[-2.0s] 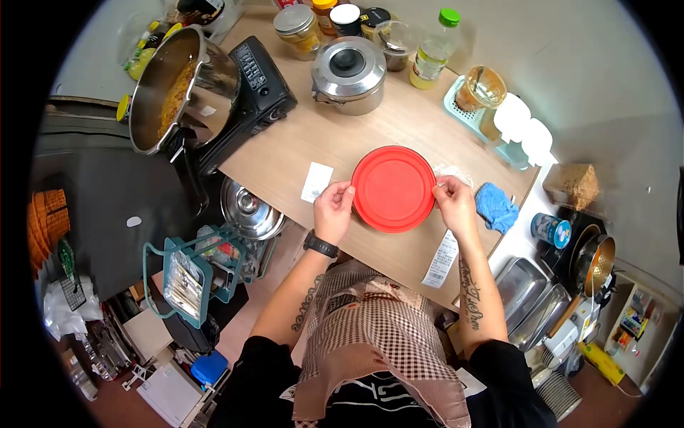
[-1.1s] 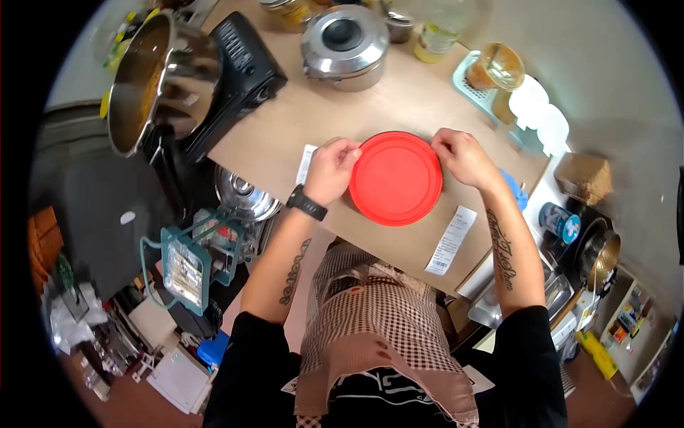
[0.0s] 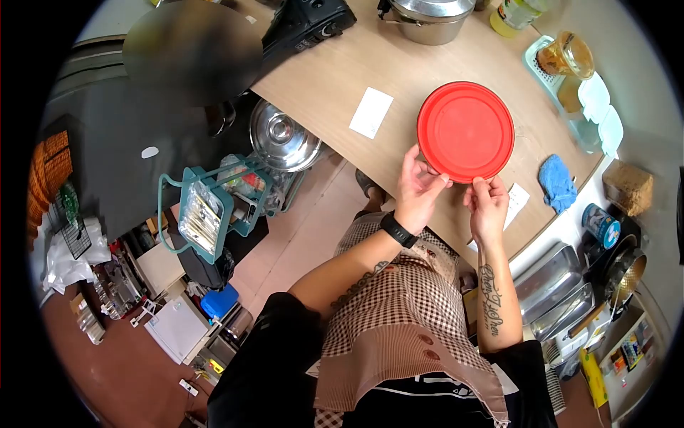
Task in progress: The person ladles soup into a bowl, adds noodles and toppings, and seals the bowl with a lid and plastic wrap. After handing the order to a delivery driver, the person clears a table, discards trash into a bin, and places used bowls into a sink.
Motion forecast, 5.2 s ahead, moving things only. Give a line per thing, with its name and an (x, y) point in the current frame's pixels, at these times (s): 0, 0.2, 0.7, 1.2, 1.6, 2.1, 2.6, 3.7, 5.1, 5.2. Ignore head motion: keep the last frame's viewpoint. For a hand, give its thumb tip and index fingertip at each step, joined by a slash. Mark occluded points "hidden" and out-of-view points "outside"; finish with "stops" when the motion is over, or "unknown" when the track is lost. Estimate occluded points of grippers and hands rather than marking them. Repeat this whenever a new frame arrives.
takeaway bowl with red lid: (465, 133) (467, 133) (470, 130) (474, 129) (483, 92) stops
blue cloth: (557, 183) (557, 183) (557, 183) (557, 183) (556, 182) (546, 166) (504, 157) (468, 151) hidden hidden
long paper receipt: (507, 212) (507, 212) (507, 212) (507, 212) (507, 212) (522, 213) (384, 115) (382, 125) (351, 122) (351, 122)
left hand: (446, 175)/(423, 141) (446, 175)/(423, 145) (435, 154)/(429, 142) (424, 114)/(423, 116) (428, 72)/(428, 75) (495, 239)/(512, 227) (381, 141)/(387, 132) (380, 149)/(359, 126) (243, 357)/(244, 352) (240, 357)/(241, 352)
right hand: (479, 176)/(473, 179) (463, 176)/(460, 179) (490, 171)/(480, 180) (522, 136)/(518, 151) (533, 176)/(555, 166) (540, 188)/(536, 173) (494, 183)/(492, 161) (454, 181)/(447, 158) (229, 306)/(232, 305) (222, 312)/(223, 310)

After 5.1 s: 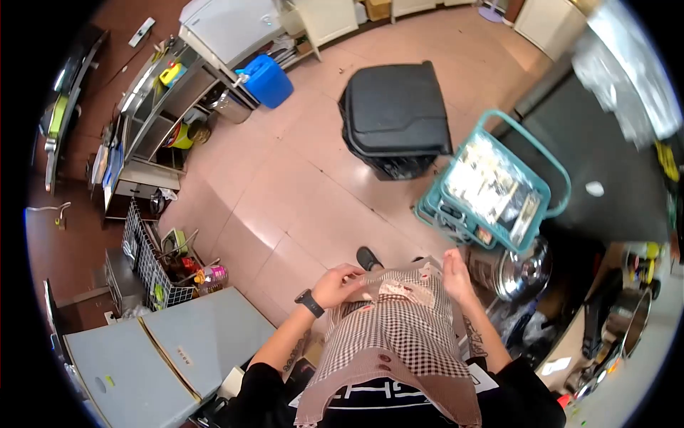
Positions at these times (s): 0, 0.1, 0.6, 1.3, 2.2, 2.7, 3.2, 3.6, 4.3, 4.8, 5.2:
takeaway bowl with red lid: (563, 401) (563, 401) (563, 401) (563, 401) (563, 401) (563, 401) (563, 401) (563, 401) (560, 398) (560, 396) (551, 412)
clear plastic bag: hidden hidden hidden hidden (451, 154) (489, 362) (513, 411) (515, 409) (526, 394) (521, 393) (516, 390)
left hand: (363, 282)/(363, 273) (335, 254)/(335, 246) (308, 122)/(310, 126) (315, 100)/(317, 104) (380, 141)/(388, 139) (519, 343)/(509, 349) (530, 407)/(526, 406) (525, 418)/(525, 415) (542, 389)/(543, 386) (539, 381)/(538, 377) (539, 383)/(537, 380)
right hand: (447, 257)/(446, 258) (432, 237)/(431, 236) (399, 147)/(402, 153) (395, 163)/(392, 162) (464, 168)/(454, 169) (484, 391)/(479, 385) outside (511, 425)/(511, 425) (552, 405)/(548, 403) (549, 408)/(548, 407) (539, 427)/(539, 427)

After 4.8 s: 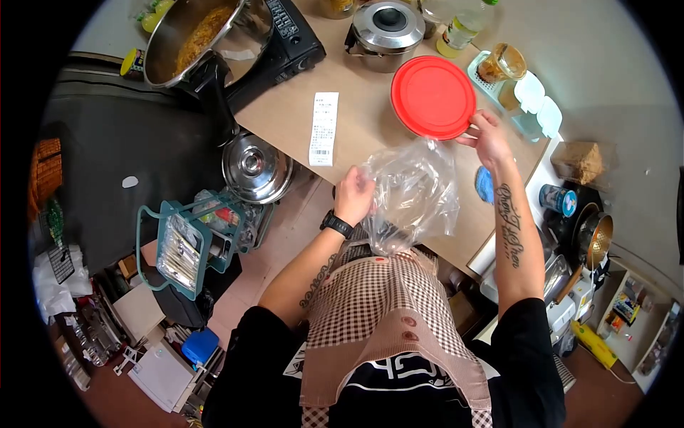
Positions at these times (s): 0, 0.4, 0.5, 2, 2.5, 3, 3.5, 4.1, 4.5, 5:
takeaway bowl with red lid: (433, 98) (447, 152) (426, 166) (412, 169) (404, 177) stops
clear plastic bag: (411, 195) (402, 206) (403, 219) (414, 182) (384, 176) (384, 176) (384, 176) (402, 175) (405, 157) (406, 200)
wrapped disposable chopsticks: hidden hidden hidden hidden hidden hidden (282, 245) (398, 166) (409, 189) (409, 189)
left hand: (372, 181)/(367, 179) (383, 171)/(383, 170) (382, 167)/(383, 165) (360, 189)/(374, 164) (254, 210)/(248, 195) (193, 253)/(192, 256) (244, 296)/(235, 282) (360, 191)/(352, 183) (467, 200)/(473, 189) (454, 192)/(464, 185)
right hand: (471, 114)/(468, 117) (496, 174)/(491, 177) (470, 186)/(465, 188) (399, 200)/(382, 176) (410, 247)/(398, 224) (230, 298)/(225, 287) (222, 284)/(218, 276) (435, 181)/(433, 152) (477, 205)/(490, 177) (417, 184)/(420, 151)

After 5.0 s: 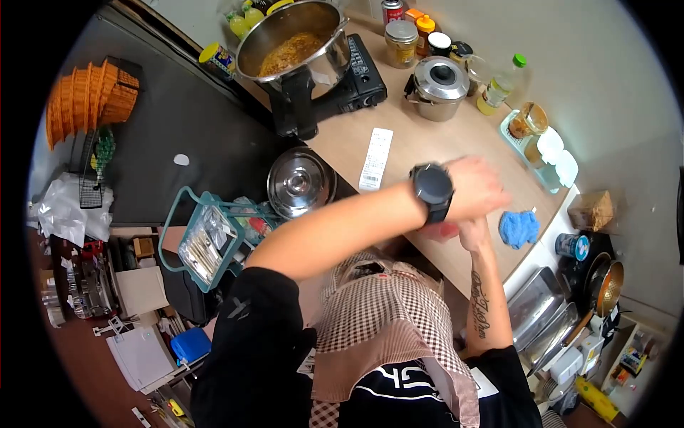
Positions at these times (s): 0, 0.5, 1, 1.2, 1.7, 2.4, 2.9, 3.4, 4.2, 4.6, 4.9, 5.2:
takeaway bowl with red lid: (440, 223) (440, 223) (440, 223) (440, 223) (440, 223) (440, 223) (452, 212) (455, 217) (468, 204) stops
clear plastic bag: (440, 225) (444, 206) (434, 207) (436, 211) (438, 214) (439, 215) (442, 215) (442, 221) (445, 215) (440, 213) (443, 213) (447, 211)
wrapped disposable chopsticks: (445, 212) (445, 212) (445, 212) (445, 212) (445, 212) (445, 212) (455, 211) (458, 215) (481, 201) stops
left hand: (483, 203)/(491, 198) (451, 195)/(460, 187) (425, 162)/(425, 168) (438, 167)/(439, 171) (433, 175)/(439, 171) (441, 176)/(437, 187) (440, 176)/(455, 182) (429, 167)/(433, 177) (460, 207)/(463, 210) (453, 204)/(453, 208) (422, 171)/(420, 178) (416, 169)/(408, 174)
right hand: (453, 203)/(457, 179) (464, 211)/(461, 207) (455, 245)/(456, 243) (471, 241)/(471, 241) (492, 233)/(490, 228) (491, 232)/(486, 232) (489, 226)/(486, 224) (478, 237)/(480, 251) (459, 211)/(464, 194) (446, 210)/(450, 195) (465, 218)/(467, 229) (497, 224)/(499, 237)

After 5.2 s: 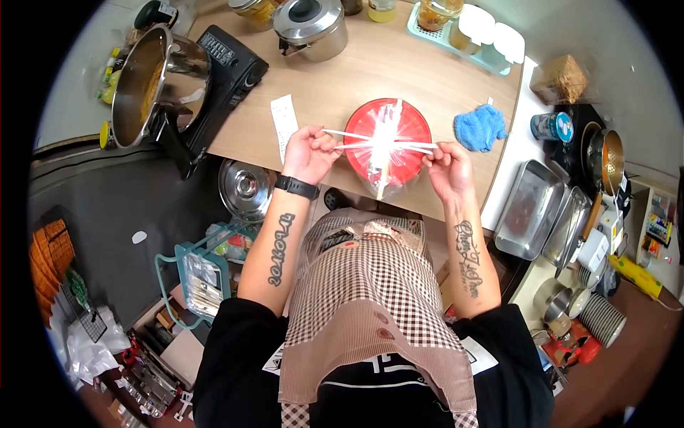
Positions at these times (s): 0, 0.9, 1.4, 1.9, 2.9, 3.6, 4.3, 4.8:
takeaway bowl with red lid: (387, 142) (391, 149) (371, 181) (335, 176) (255, 315) outside (221, 418) (191, 396)
long paper receipt: (285, 126) (285, 126) (285, 126) (285, 126) (289, 145) outside (212, 426) (183, 393)
clear plastic bag: (385, 148) (389, 152) (366, 184) (329, 186) (240, 339) outside outside (189, 403)
wrapped disposable chopsticks: (389, 148) (393, 155) (354, 176) (323, 194) (258, 301) hidden hidden hidden
left hand: (319, 127)/(311, 138) (383, 122)/(380, 112) (360, 172)/(357, 179) (366, 211)/(360, 206) (233, 337)/(227, 322) outside (215, 427)/(216, 426) (178, 398)/(179, 396)
right hand: (444, 141)/(453, 156) (412, 124)/(408, 126) (364, 163)/(369, 170) (356, 201)/(331, 178) (281, 124)/(282, 119) outside (211, 427)/(212, 425) (195, 399)/(197, 399)

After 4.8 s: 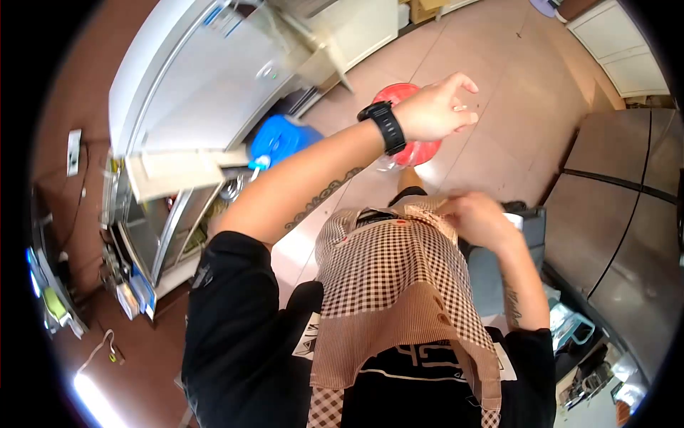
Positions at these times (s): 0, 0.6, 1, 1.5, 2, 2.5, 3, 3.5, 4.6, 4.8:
takeaway bowl with red lid: (406, 125) outside outside hidden hidden hidden hidden hidden hidden hidden
long paper receipt: (513, 221) (631, 75) hidden hidden hidden hidden hidden hidden hidden hidden
clear plastic bag: (404, 131) outside hidden hidden hidden hidden hidden hidden hidden hidden
left hand: (476, 116)/(470, 116) outside unknown
right hand: (449, 220)/(441, 215) (515, 7)/(515, 13) outside/(565, 4) unknown

